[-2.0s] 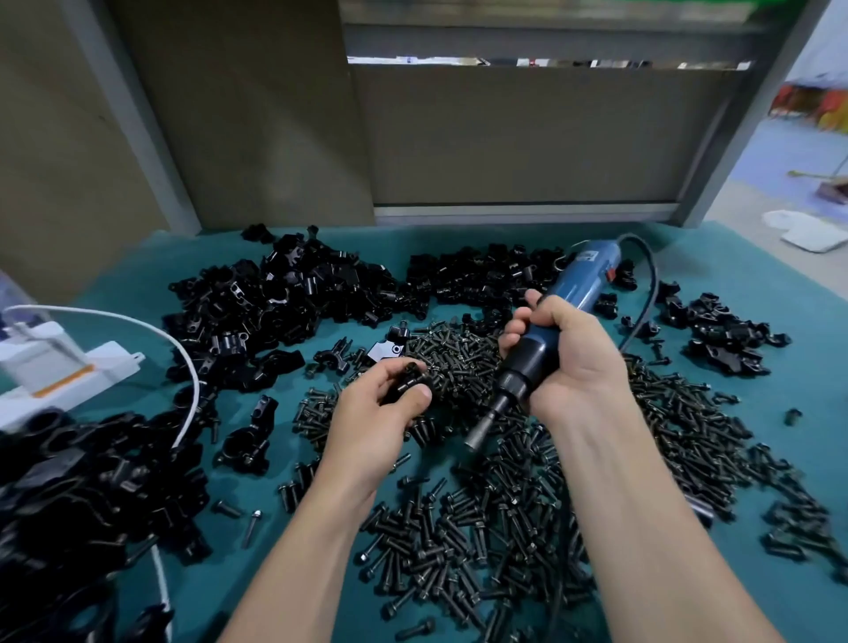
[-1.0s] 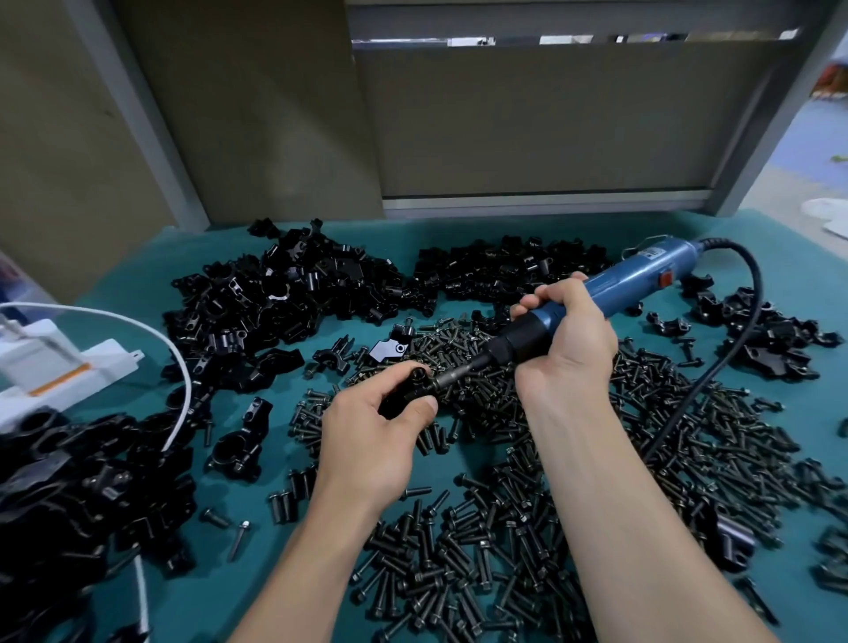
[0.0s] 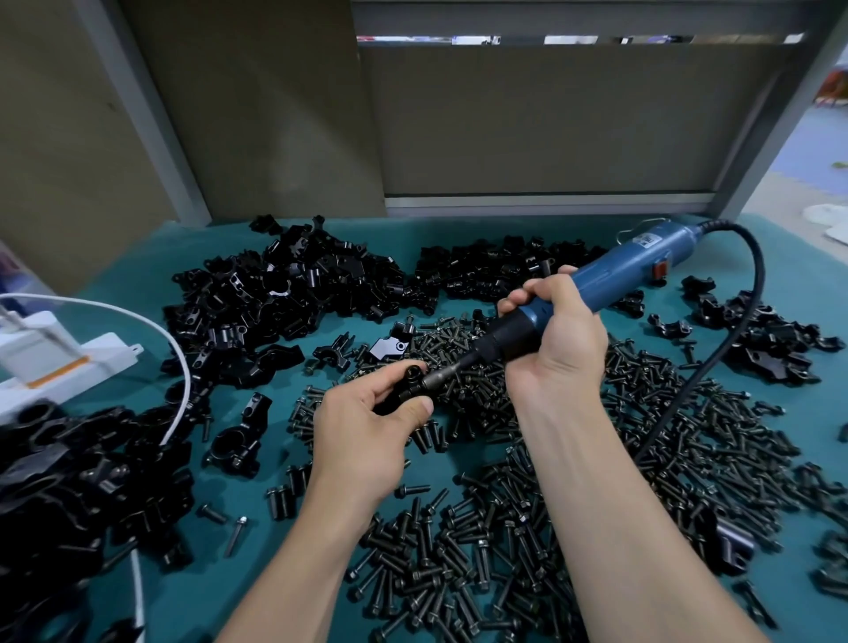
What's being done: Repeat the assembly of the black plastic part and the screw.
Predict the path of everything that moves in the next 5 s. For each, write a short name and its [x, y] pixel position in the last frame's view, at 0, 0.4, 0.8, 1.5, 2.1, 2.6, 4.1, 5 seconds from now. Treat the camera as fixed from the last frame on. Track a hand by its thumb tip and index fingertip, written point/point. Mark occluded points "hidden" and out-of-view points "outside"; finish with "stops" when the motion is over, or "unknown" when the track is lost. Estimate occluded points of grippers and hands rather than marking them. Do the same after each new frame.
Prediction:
blue electric screwdriver: [580, 294] [575, 292] [586, 279] [586, 280] [581, 297] [570, 315] [507, 336] [507, 336]
black plastic ring clamp: [403, 388] [405, 390] [430, 422] [424, 391] [431, 413] [423, 418] [423, 359] [406, 394]
left hand: [431, 399]/[422, 355] [437, 399]/[424, 341] [428, 407]/[425, 360] [392, 361]/[427, 412] [395, 374]/[405, 426] [385, 370]/[379, 428] [415, 381]/[406, 357] [364, 356]/[393, 380]
right hand: [521, 288]/[555, 272] [519, 287]/[552, 272] [524, 282]/[554, 256] [528, 280]/[559, 256] [537, 292]/[547, 251] [528, 298]/[531, 274] [431, 322]/[417, 372] [383, 422]/[392, 349]

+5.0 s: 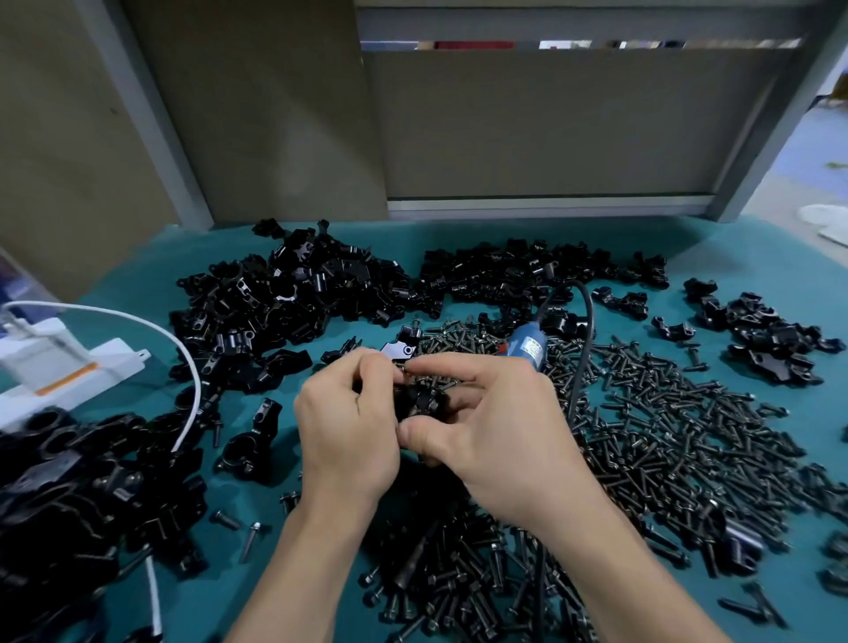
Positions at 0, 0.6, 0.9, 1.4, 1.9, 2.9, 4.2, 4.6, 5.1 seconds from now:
black plastic ring clamp: [419, 402] [433, 375] [426, 388] [402, 388] [413, 383] [411, 373] [431, 389] [347, 379] [351, 382]
left hand: [376, 363]/[405, 387] [418, 354]/[429, 356] [463, 416]/[439, 325] [438, 392]/[436, 402] [439, 384]/[408, 413] [383, 339]/[455, 361] [454, 397]/[467, 368] [389, 379]/[380, 398] [391, 382]/[356, 410]
right hand: [396, 430]/[404, 357] [449, 390]/[435, 340] [462, 413]/[443, 337] [407, 418]/[409, 396] [419, 419]/[426, 424] [419, 396]/[434, 363] [445, 401]/[431, 353] [517, 458]/[541, 432] [550, 442]/[554, 428]

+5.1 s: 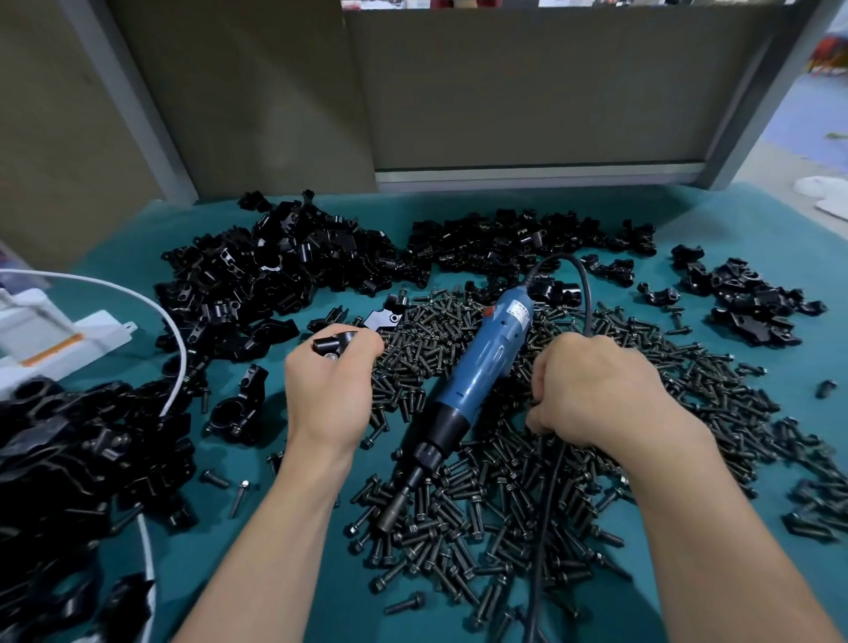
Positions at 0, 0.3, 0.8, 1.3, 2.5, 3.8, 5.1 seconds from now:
black plastic ring clamp: [334, 346] [346, 348] [360, 354] [383, 361] [396, 349] [394, 363] [405, 364]
dark metal screw: hidden hidden hidden [466, 328] [422, 341] [421, 359] [432, 355]
left hand: [375, 345]/[340, 373] [385, 353]/[356, 378] [396, 357]/[380, 378] [365, 315]/[412, 353] [403, 345]/[420, 347] [450, 382]/[415, 338] [449, 378]/[443, 344]
right hand: [533, 403]/[537, 389] [520, 365]/[524, 373] [536, 290]/[505, 284] [467, 328]/[463, 314] [429, 343]/[425, 349] [433, 343]/[440, 377] [446, 345]/[460, 383]

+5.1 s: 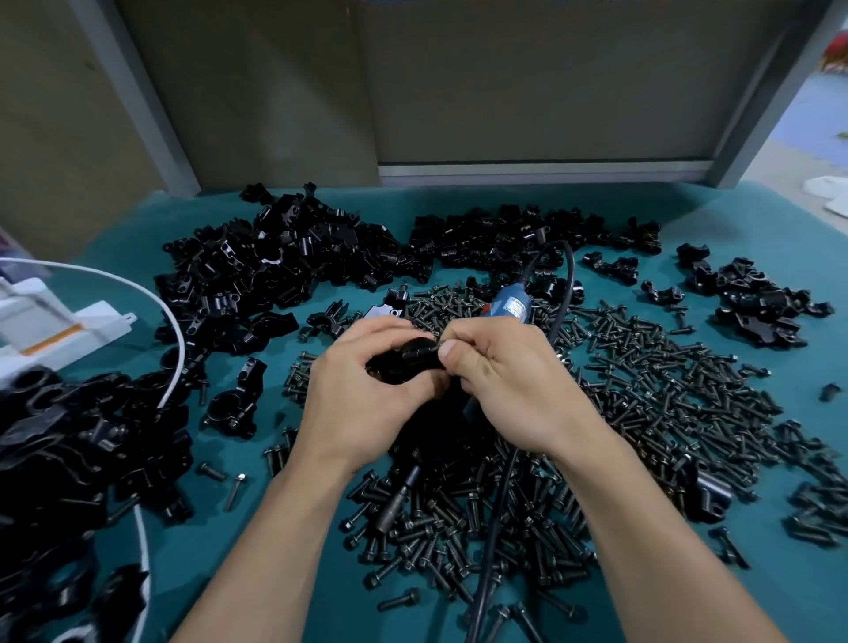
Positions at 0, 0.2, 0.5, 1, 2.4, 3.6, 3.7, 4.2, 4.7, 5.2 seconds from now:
blue electric screwdriver: [506, 309] [506, 309] [467, 371] [491, 354] [559, 285] [557, 268] [554, 277] [561, 259] stops
black plastic ring clamp: [404, 359] [400, 351] [342, 321] [388, 339] [411, 381] [406, 379] [405, 382] [409, 384] stops
dark metal screw: [432, 351] [424, 340] [420, 340] [413, 339] [425, 362] hidden hidden hidden hidden hidden
left hand: [448, 374]/[443, 340] [433, 349]/[427, 325] [348, 310]/[362, 327] [417, 361]/[414, 343] [391, 394]/[391, 398] [390, 414]/[372, 411] [387, 414]/[371, 411] [387, 410]/[377, 410] [389, 409]/[382, 409] [388, 406]/[383, 408]
right hand: [446, 341]/[459, 379] [472, 308]/[480, 364] [446, 338]/[505, 353] [461, 347]/[483, 348] [533, 249]/[553, 253] [524, 237]/[546, 240] [521, 244]/[542, 246] [522, 234]/[549, 235] [521, 238]/[549, 237] [519, 240]/[546, 240]

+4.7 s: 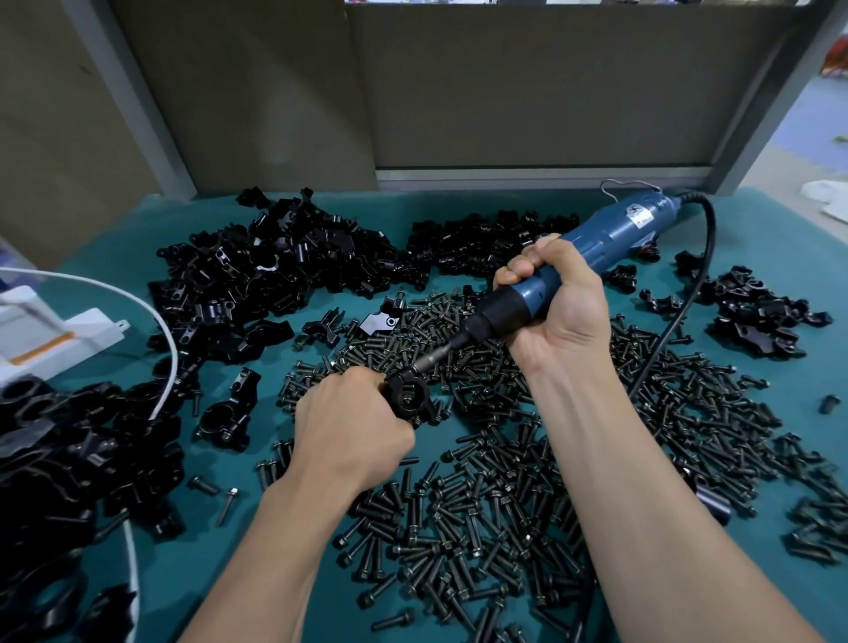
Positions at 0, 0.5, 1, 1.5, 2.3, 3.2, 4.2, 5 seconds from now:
blue electric screwdriver: [559, 272] [556, 274] [562, 267] [569, 293] [469, 371] [447, 379] stops
black plastic ring clamp: [405, 395] [407, 397] [404, 394] [427, 389] [376, 343] [224, 368] [143, 347] hidden
left hand: [384, 419]/[377, 420] [383, 417]/[378, 419] [386, 416]/[375, 416] [401, 414]/[397, 417] [394, 343]/[396, 386] [221, 383]/[203, 333] [99, 376]/[56, 352] [313, 339]/[271, 272]
right hand: [518, 248]/[546, 247] [516, 250]/[544, 251] [516, 244]/[542, 240] [572, 248]/[558, 237] [468, 356]/[505, 338] [260, 356]/[228, 341] [132, 319]/[99, 323] [339, 276]/[324, 263]

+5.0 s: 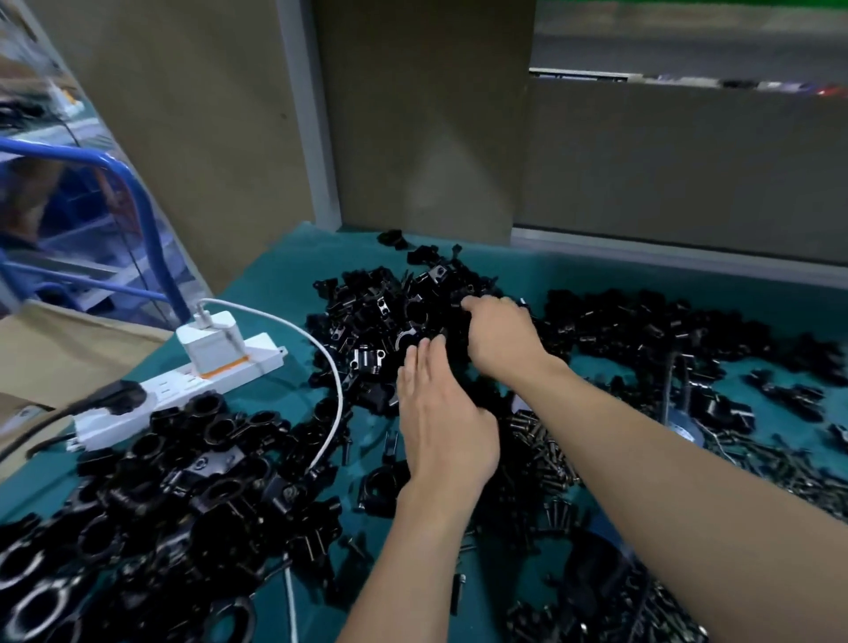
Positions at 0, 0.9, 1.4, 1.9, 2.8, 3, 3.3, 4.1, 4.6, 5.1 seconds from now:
black plastic clamp half: hidden [583, 432] [622, 468] [576, 457] [489, 420] [483, 402] [517, 412] [540, 436] [523, 432] [518, 435]
left hand: [458, 405]/[429, 331] [591, 472]/[597, 401] [644, 535]/[660, 418] [598, 480]/[629, 453] [463, 403]/[514, 385] [470, 402]/[511, 371] [504, 407]/[531, 392] [529, 431]/[560, 402] [531, 440]/[567, 427] [526, 442]/[561, 435]
right hand: [483, 339]/[468, 323] [608, 435]/[609, 416] [619, 459]/[586, 464] [606, 451]/[593, 508] [548, 345]/[540, 333] [489, 414]/[505, 455] [515, 436]/[538, 436] [552, 425]/[558, 431] [575, 369]/[548, 365] [651, 349]/[649, 362]

